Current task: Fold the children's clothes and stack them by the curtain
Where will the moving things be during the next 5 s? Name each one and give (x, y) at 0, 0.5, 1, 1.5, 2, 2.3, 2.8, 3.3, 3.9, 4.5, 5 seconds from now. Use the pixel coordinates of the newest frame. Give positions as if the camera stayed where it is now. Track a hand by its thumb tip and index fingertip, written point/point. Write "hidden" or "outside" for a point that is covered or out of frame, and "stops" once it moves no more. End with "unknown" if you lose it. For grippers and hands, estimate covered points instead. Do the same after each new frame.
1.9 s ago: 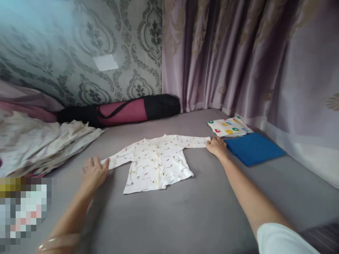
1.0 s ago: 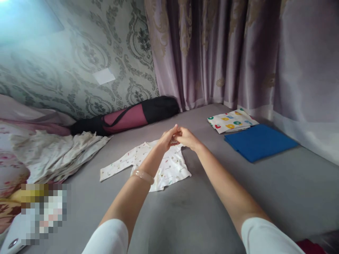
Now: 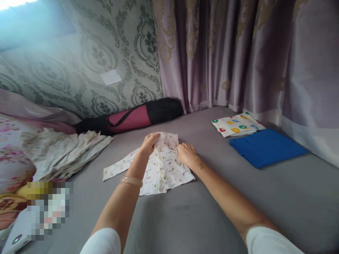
left hand: (161, 134)/(160, 134) (155, 146)/(153, 145) (152, 147)/(152, 143) (150, 149)/(151, 144) (157, 147)/(157, 140) (160, 151)/(156, 145) (161, 151)/(155, 146) (160, 151)/(151, 145) (141, 154)/(139, 148) (105, 168)/(102, 173) (105, 168)/(105, 171)
right hand: (179, 152)/(178, 152) (182, 154)/(181, 152) (175, 136)/(172, 137) (177, 139)/(177, 141) (169, 140)/(166, 139) (161, 152)/(160, 146) (170, 148)/(171, 140) (171, 147)/(174, 139) (171, 146)/(174, 139) (149, 150)/(151, 144) (134, 157)/(137, 150)

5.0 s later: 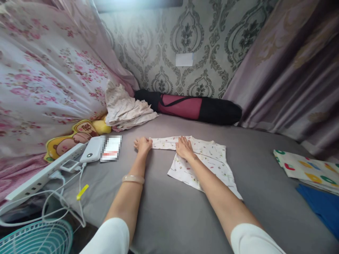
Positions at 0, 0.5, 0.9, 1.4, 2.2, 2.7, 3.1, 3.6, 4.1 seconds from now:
left hand: (150, 139)/(148, 142) (139, 135)/(138, 134) (154, 138)/(150, 143) (156, 134)/(154, 135) (176, 126)/(172, 128) (188, 139)/(192, 136) (180, 142)/(185, 137) (189, 147)/(190, 139) (189, 148)/(189, 142)

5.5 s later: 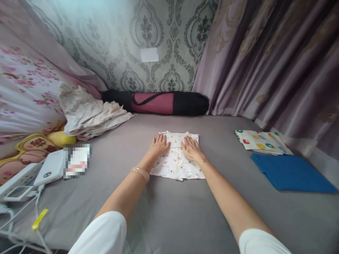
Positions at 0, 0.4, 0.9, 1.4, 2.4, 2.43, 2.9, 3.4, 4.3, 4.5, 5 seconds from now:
white patterned baby shirt: (177, 155) (177, 155) (177, 155) (177, 155) (177, 155) (177, 155) (179, 156) (179, 155) (180, 142) stops
left hand: (170, 142)/(165, 136) (177, 144)/(175, 136) (175, 141)/(170, 133) (170, 143)/(168, 136) (152, 152)/(150, 152) (150, 154)/(149, 155) (154, 168)/(150, 170) (145, 176)/(157, 168) (164, 132)/(164, 133) (164, 130)/(161, 132) (160, 132)/(161, 127)
right hand: (182, 143)/(185, 138) (187, 142)/(188, 135) (180, 144)/(179, 137) (174, 145)/(174, 138) (203, 151)/(198, 142) (206, 154)/(200, 145) (208, 181)/(202, 170) (209, 175)/(201, 173) (199, 138)/(198, 137) (196, 134)/(197, 133) (200, 134)/(199, 129)

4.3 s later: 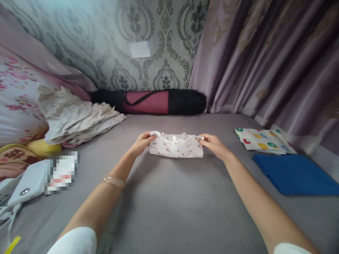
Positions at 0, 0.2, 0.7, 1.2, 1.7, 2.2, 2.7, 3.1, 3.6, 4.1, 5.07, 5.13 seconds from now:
left hand: (157, 136)/(158, 136) (158, 132)/(156, 134) (155, 135)/(155, 129) (153, 135)/(152, 130) (171, 143)/(170, 137) (168, 145)/(166, 137) (161, 142)/(159, 134) (167, 144)/(162, 137) (173, 142)/(170, 134) (173, 139)/(169, 131) (155, 136)/(153, 132) (152, 137)/(149, 136)
right hand: (197, 140)/(195, 139) (193, 135)/(194, 134) (197, 135)/(196, 129) (199, 135)/(199, 131) (175, 146)/(172, 138) (184, 144)/(184, 136) (191, 142)/(191, 134) (187, 144)/(189, 137) (179, 143)/(179, 134) (178, 143)/(178, 134) (181, 134)/(179, 129) (191, 133)/(188, 128)

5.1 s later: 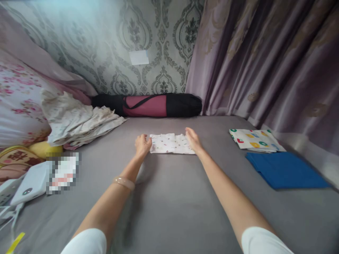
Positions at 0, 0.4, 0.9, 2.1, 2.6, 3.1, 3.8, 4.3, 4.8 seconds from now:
white patterned baby shirt: (172, 144) (174, 144) (174, 146) (175, 153) (160, 154) (156, 154) (161, 153) stops
left hand: (150, 138)/(148, 137) (156, 143)/(151, 146) (154, 144)/(151, 141) (178, 155)/(175, 147) (151, 144)/(154, 146) (152, 147)/(150, 152) (156, 153)/(152, 146) (152, 149)/(149, 145) (147, 148)/(145, 146)
right hand: (187, 133)/(185, 129) (192, 143)/(194, 143) (192, 147)/(192, 143) (187, 145)/(188, 139) (158, 145)/(161, 138) unknown

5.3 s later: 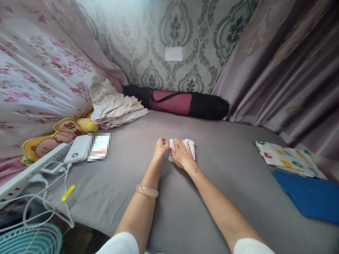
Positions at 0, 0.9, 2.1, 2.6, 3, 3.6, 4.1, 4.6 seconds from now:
white patterned baby shirt: (182, 150) (183, 148) (193, 152) stops
left hand: (168, 142)/(166, 140) (183, 145)/(177, 149) (191, 162)/(199, 156) (188, 165)/(201, 154) (193, 154)/(197, 152) (193, 156)/(189, 146) (179, 141)/(178, 137) (178, 140)/(178, 138)

